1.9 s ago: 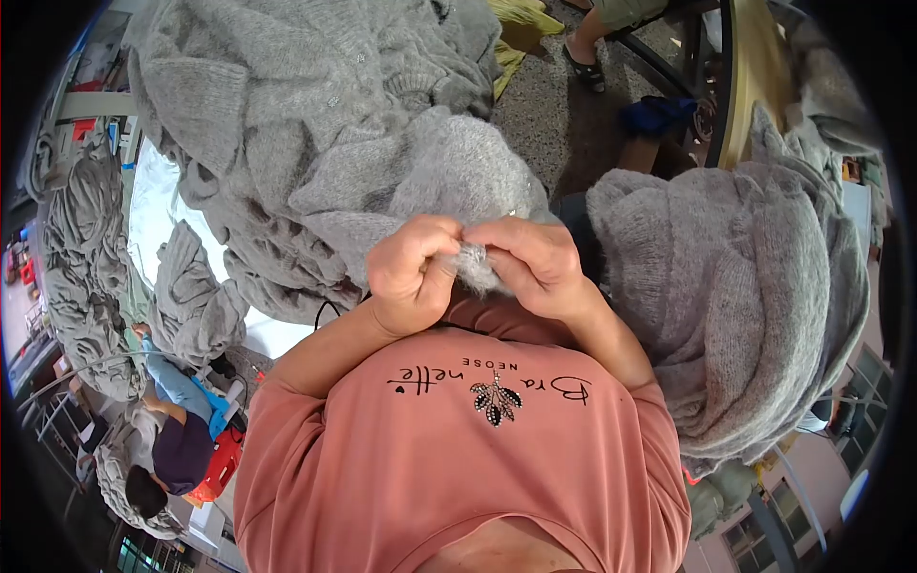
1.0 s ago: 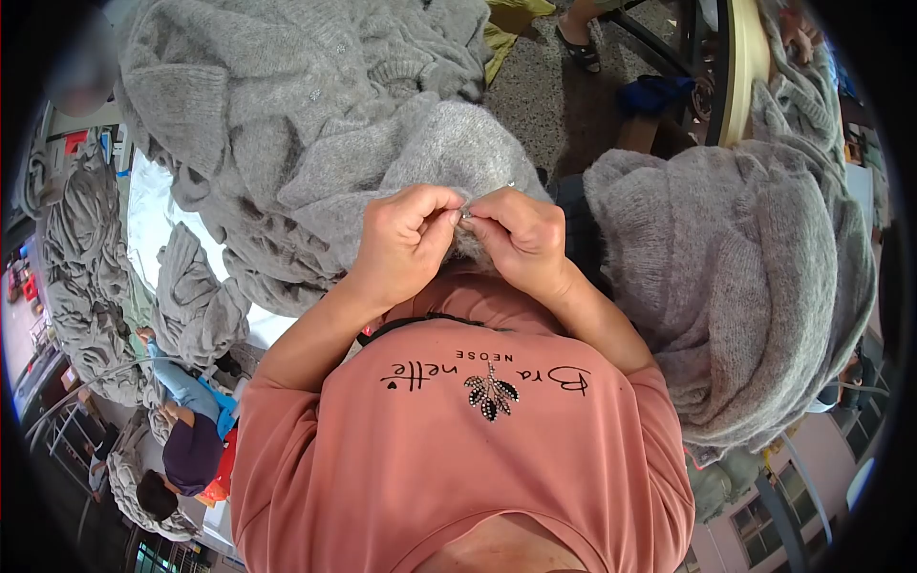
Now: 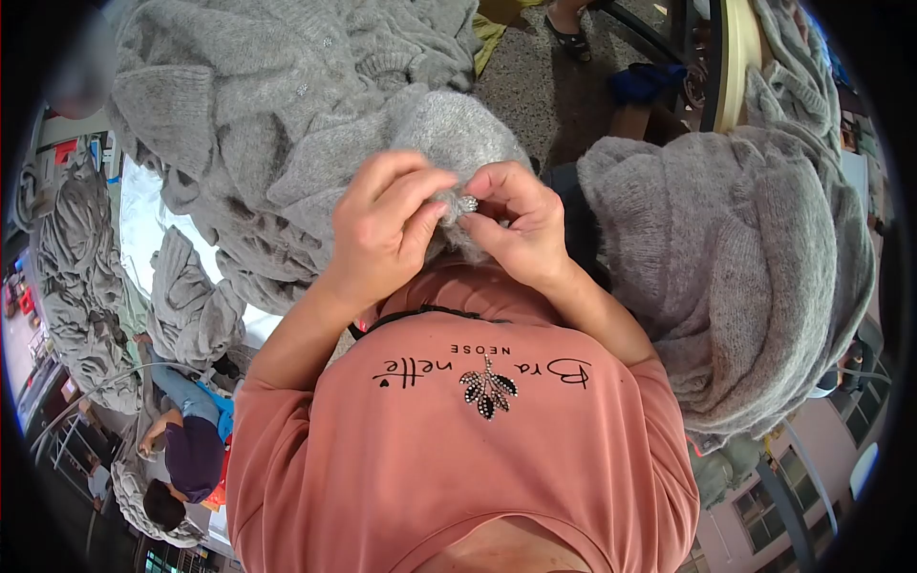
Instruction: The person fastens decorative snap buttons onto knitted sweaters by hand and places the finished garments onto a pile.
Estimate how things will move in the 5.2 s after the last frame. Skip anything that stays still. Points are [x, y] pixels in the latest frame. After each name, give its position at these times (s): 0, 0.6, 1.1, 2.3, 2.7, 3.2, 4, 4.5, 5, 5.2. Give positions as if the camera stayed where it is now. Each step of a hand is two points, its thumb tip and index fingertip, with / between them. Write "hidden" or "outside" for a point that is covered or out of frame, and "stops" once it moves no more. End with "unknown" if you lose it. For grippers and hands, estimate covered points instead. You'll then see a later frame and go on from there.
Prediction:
left hand: [442, 199]/[446, 180] [439, 222]/[446, 214] [441, 213]/[445, 205] [448, 205]/[450, 200] [443, 198]/[443, 206] [451, 216]/[448, 215] [440, 212]/[440, 213] [443, 222]/[444, 192] [435, 213]/[436, 206] [432, 215]/[432, 209]
right hand: [467, 216]/[476, 191] [471, 219]/[463, 210] [471, 221]/[471, 210] [472, 200]/[468, 200] [471, 207]/[469, 203] [466, 211]/[465, 209] [459, 232]/[457, 214] [459, 225]/[454, 197] [476, 230]/[456, 207] [455, 221]/[452, 212]

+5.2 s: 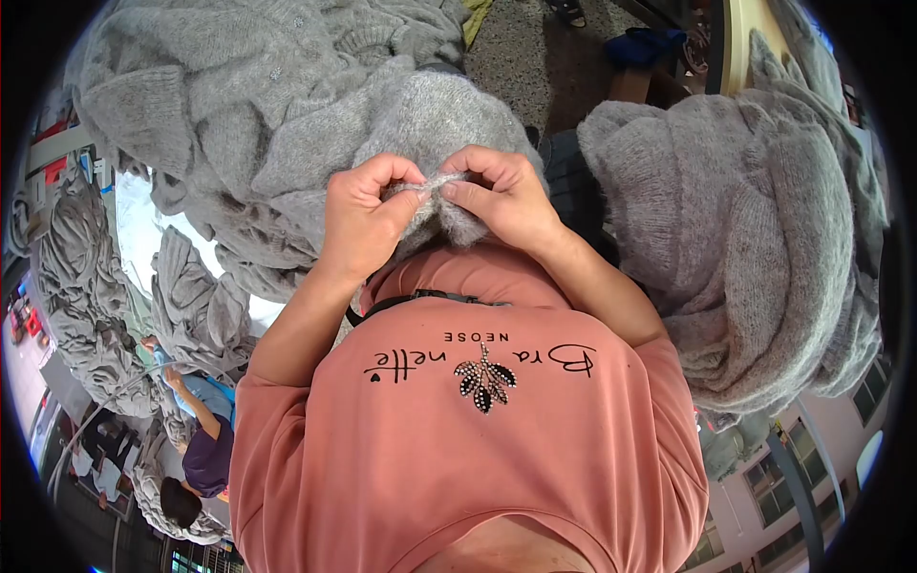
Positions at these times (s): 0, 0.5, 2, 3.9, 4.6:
grey knitted cardigan with sparkly buttons: [401, 135] [401, 142] [383, 147] hidden outside
left hand: [419, 191]/[418, 185] [433, 205]/[432, 196] [408, 211]/[419, 207] unknown
right hand: [445, 197]/[441, 186] [449, 209]/[447, 199] [464, 234]/[463, 222] [555, 217]/[554, 205] [602, 277]/[604, 269]

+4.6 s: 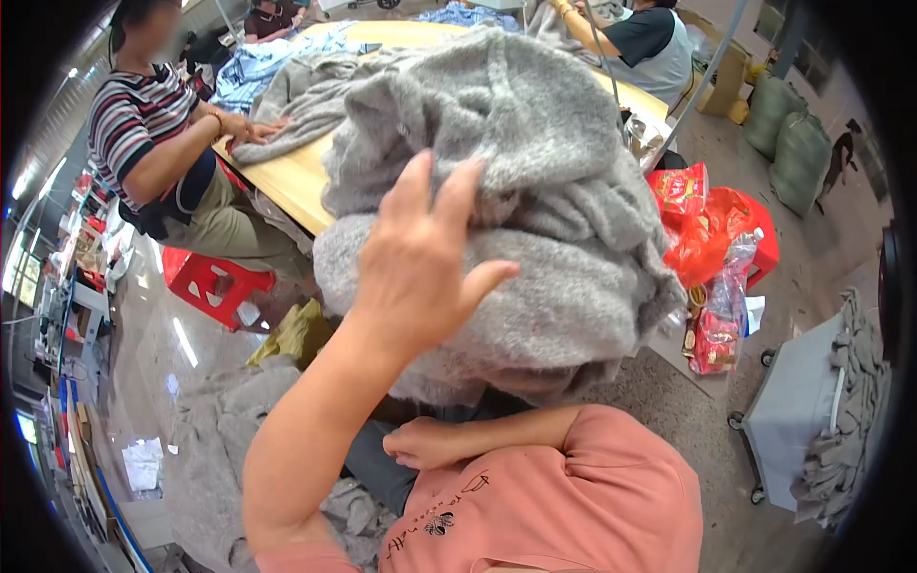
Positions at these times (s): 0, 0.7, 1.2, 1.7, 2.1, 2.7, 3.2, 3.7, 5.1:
grey knitted cardigan with sparkly buttons: [480, 122] [138, 190] [167, 572] [206, 561] [260, 552] [270, 510] [274, 518] [281, 527] [273, 524]
right hand: [405, 461]/[402, 458] [428, 357]/[414, 336] [357, 504]/[307, 471] [311, 407]/[297, 397] [276, 524]/[253, 531] [328, 523]/[292, 501] [319, 485]/[307, 483] [332, 421]/[327, 413] [336, 490]/[336, 488]

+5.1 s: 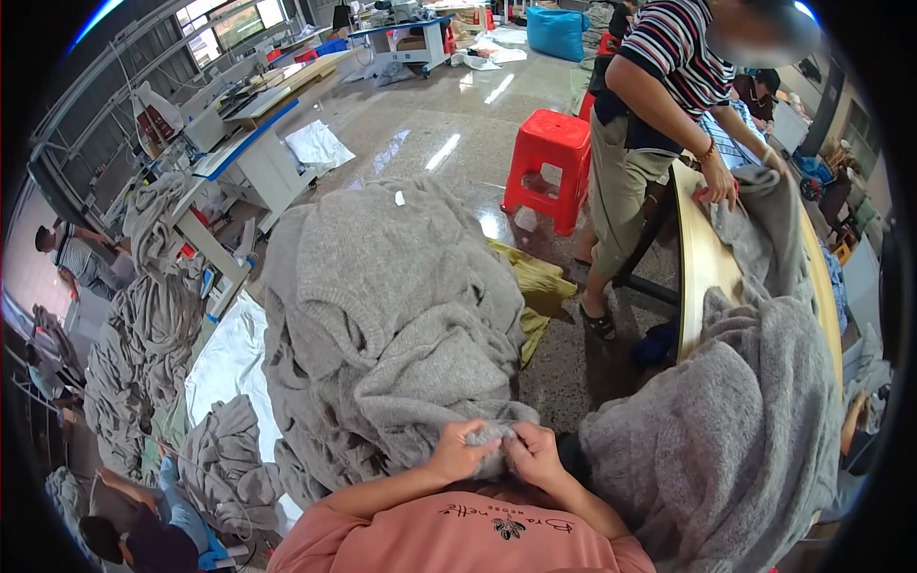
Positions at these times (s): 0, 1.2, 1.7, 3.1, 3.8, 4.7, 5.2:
grey knitted cardigan with sparkly buttons: [437, 387] [437, 394] [443, 389] [375, 414] [430, 405] [441, 392] [441, 394]
left hand: [498, 438]/[496, 432] [469, 427]/[474, 416] [476, 435]/[477, 427] [242, 366]/[244, 359] [330, 376]/[329, 367] [475, 434]/[468, 441] [472, 438]/[473, 436]
right hand: [507, 441]/[507, 439] [491, 428]/[482, 424] [492, 434]/[486, 430] [549, 420]/[549, 411] [589, 405]/[596, 393] [494, 442]/[492, 435] [491, 441]/[484, 434]

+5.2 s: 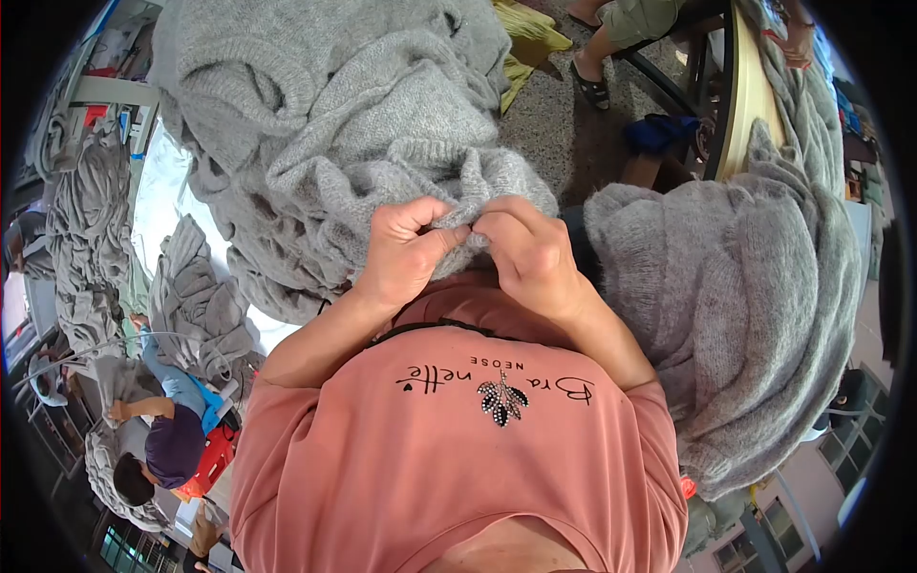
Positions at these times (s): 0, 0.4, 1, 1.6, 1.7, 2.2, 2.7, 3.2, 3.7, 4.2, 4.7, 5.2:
grey knitted cardigan with sparkly buttons: [408, 158] [401, 160] [408, 155] [417, 154] [416, 151] [416, 146] [429, 155] [430, 166] [425, 165] [438, 159] [448, 166] [451, 165]
left hand: [462, 231]/[465, 227] [453, 239]/[458, 236] [434, 226]/[444, 213] [447, 232]/[452, 217] [452, 235]/[456, 225] [472, 231]/[471, 216] [445, 222]/[443, 217] [464, 251]/[463, 233] [477, 255]/[473, 250] [415, 166]/[423, 154] [362, 136]/[375, 125] [355, 136]/[366, 121]
right hand: [495, 238]/[486, 228] [480, 245]/[479, 231] [477, 224]/[487, 224] [484, 240]/[490, 233] [485, 242]/[490, 235] [494, 246]/[496, 207] [536, 217]/[542, 176] [498, 239]/[498, 235] [491, 242]/[490, 242] [514, 238]/[517, 212] [531, 242]/[529, 216] [541, 242]/[555, 227]

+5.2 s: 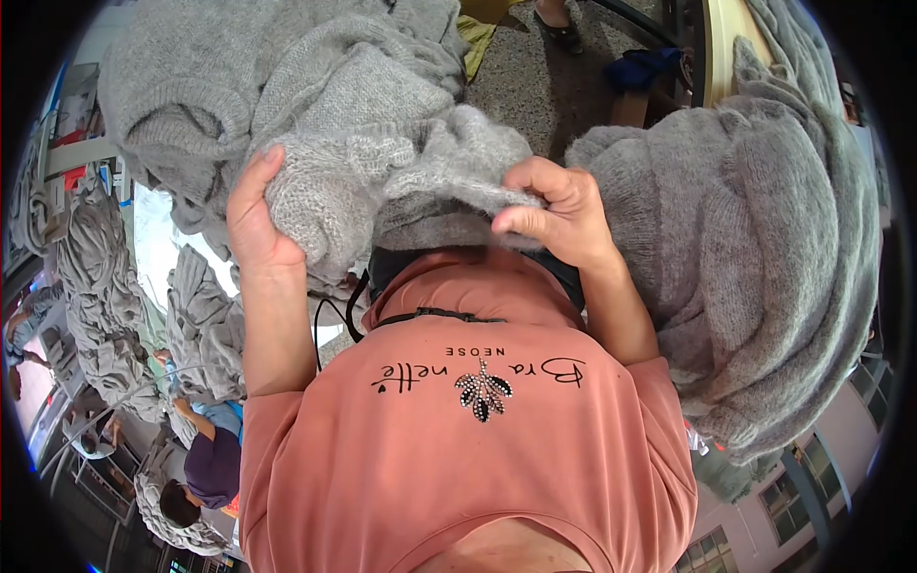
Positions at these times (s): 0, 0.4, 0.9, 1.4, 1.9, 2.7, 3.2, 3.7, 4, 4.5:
grey knitted cardigan with sparkly buttons: [375, 150] [379, 145] [363, 145] [356, 147] [351, 152] [354, 148] [361, 137] [360, 142] stops
left hand: [273, 150]/[285, 129] [279, 160]/[289, 141] [440, 205]/[447, 190] [430, 217]/[436, 209] [420, 227]/[425, 223] [413, 199]/[413, 196] [435, 177]/[431, 173] [405, 191]/[403, 187] [428, 215]/[428, 212] [429, 212]/[431, 209]
right hand: [498, 210]/[510, 191] [524, 192]/[518, 164] [464, 251]/[462, 235] [463, 228]/[459, 219] [461, 227]/[444, 210] [453, 214]/[456, 213] [461, 174]/[462, 170] [492, 198]/[481, 176] [436, 213]/[440, 206] [441, 207]/[447, 207]

